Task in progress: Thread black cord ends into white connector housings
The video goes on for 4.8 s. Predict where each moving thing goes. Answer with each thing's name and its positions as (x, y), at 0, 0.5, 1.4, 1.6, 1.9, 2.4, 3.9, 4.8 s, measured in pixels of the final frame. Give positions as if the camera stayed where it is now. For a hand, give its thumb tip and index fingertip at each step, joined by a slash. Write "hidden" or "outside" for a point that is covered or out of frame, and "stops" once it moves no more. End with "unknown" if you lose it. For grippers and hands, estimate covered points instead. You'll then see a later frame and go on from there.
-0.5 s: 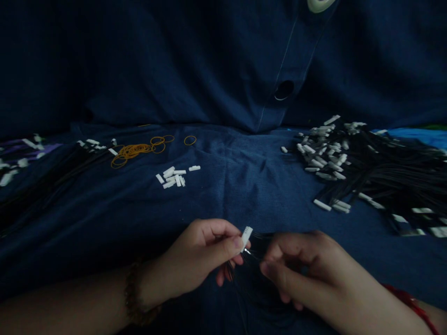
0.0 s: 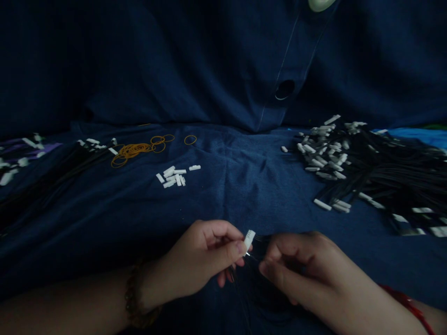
looped black cord set with white connector: (257, 259) (255, 258) (253, 259) (256, 254) (258, 242) (254, 235) (270, 258) (266, 257)
left hand: (250, 245)/(247, 253) (250, 245)/(248, 253) (252, 248)/(249, 256) (248, 243)/(247, 249) (240, 227)/(241, 236) (239, 225)/(238, 232) (245, 234)/(244, 244) (247, 234)/(246, 248)
right hand: (263, 265)/(272, 287) (261, 258)/(269, 282) (264, 263)/(265, 281) (270, 254)/(266, 259) (288, 249)/(269, 258) (284, 266)/(271, 282) unknown

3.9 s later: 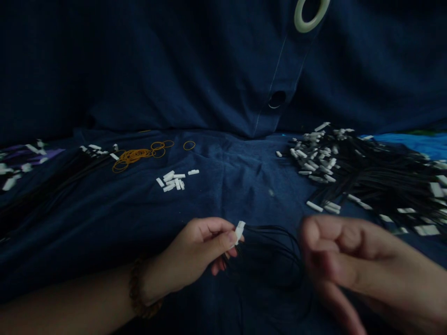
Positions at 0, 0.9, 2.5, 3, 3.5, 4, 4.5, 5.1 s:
looped black cord set with white connector: (264, 256) (260, 255) (256, 242) (256, 243) (254, 244) stops
left hand: (241, 234)/(240, 244) (242, 233)/(242, 247) (235, 223)/(235, 231) (236, 226)/(236, 235) (243, 236)/(242, 251) (244, 237)/(239, 255) (242, 238)/(240, 251) (243, 240)/(240, 251)

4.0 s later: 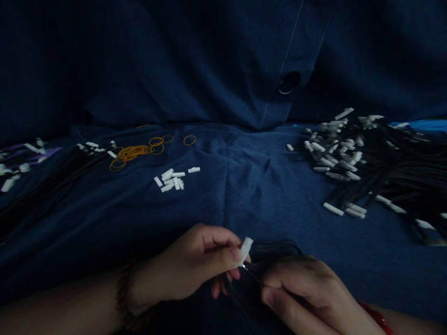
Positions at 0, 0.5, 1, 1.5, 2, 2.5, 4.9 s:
looped black cord set with white connector: (260, 261) (260, 264) (260, 261) (258, 268) (258, 263) (254, 270) hidden
left hand: (249, 252)/(243, 271) (246, 252)/(244, 265) (249, 254)/(245, 266) (250, 264)/(247, 270) (250, 261)/(248, 270) (259, 268)/(244, 269) (37, 160)/(36, 165)
right hand: (269, 288)/(277, 322) (270, 277)/(277, 316) (262, 277)/(267, 310) (261, 276)/(270, 308) (258, 275)/(251, 299) (277, 278)/(253, 261) unknown

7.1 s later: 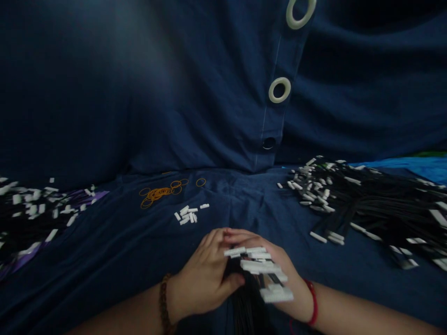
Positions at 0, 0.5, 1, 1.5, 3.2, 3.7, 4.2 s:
bundle of black cords with white connectors: (250, 284) (249, 297) (240, 295) (235, 295) (245, 325) (236, 320) (226, 314)
left hand: (245, 283)/(248, 248) (237, 299)/(247, 282) (228, 300)/(225, 266) (224, 311)/(225, 272) unknown
right hand: (243, 273)/(235, 256) (239, 290)/(226, 265) (239, 287)/(223, 264) (237, 286)/(220, 254) (226, 312)/(217, 300) unknown

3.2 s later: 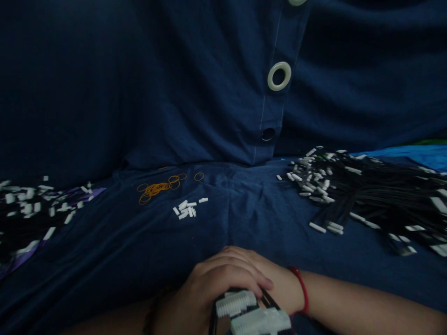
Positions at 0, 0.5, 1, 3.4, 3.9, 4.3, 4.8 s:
bundle of black cords with white connectors: (244, 314) (236, 310) (226, 305) (96, 226) stops
straight black cord set with white connector: hidden hidden hidden (118, 199) (143, 207) (173, 216) (238, 236)

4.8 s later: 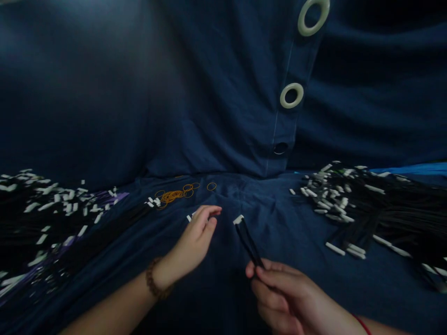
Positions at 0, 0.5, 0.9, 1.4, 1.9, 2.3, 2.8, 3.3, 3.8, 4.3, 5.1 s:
straight black cord set with white connector: (251, 249) (247, 246) (247, 237) stops
handful of loose white connector housings: (190, 218) (190, 218) (211, 214) (254, 263) (250, 245) (251, 253) (249, 253) (251, 263) (251, 252) (253, 261) (253, 265)
left hand: (215, 219)/(223, 213) (216, 223)/(215, 206) (219, 215)/(216, 210) (271, 311)/(263, 281) (209, 223)/(214, 228) (240, 269)/(237, 269) (227, 244)/(232, 248) (238, 284)/(234, 276) (244, 256)/(247, 261) (248, 293)/(244, 282) (249, 294)/(242, 288)
right hand: (254, 271)/(246, 277) (251, 265)/(243, 231) (246, 263)/(233, 244) (248, 258)/(234, 281) (252, 248)/(229, 255) (251, 251)/(238, 258) (251, 249)/(227, 258) (252, 251)/(236, 267) (253, 246)/(234, 258) (252, 249)/(240, 270) (249, 257)/(234, 276)

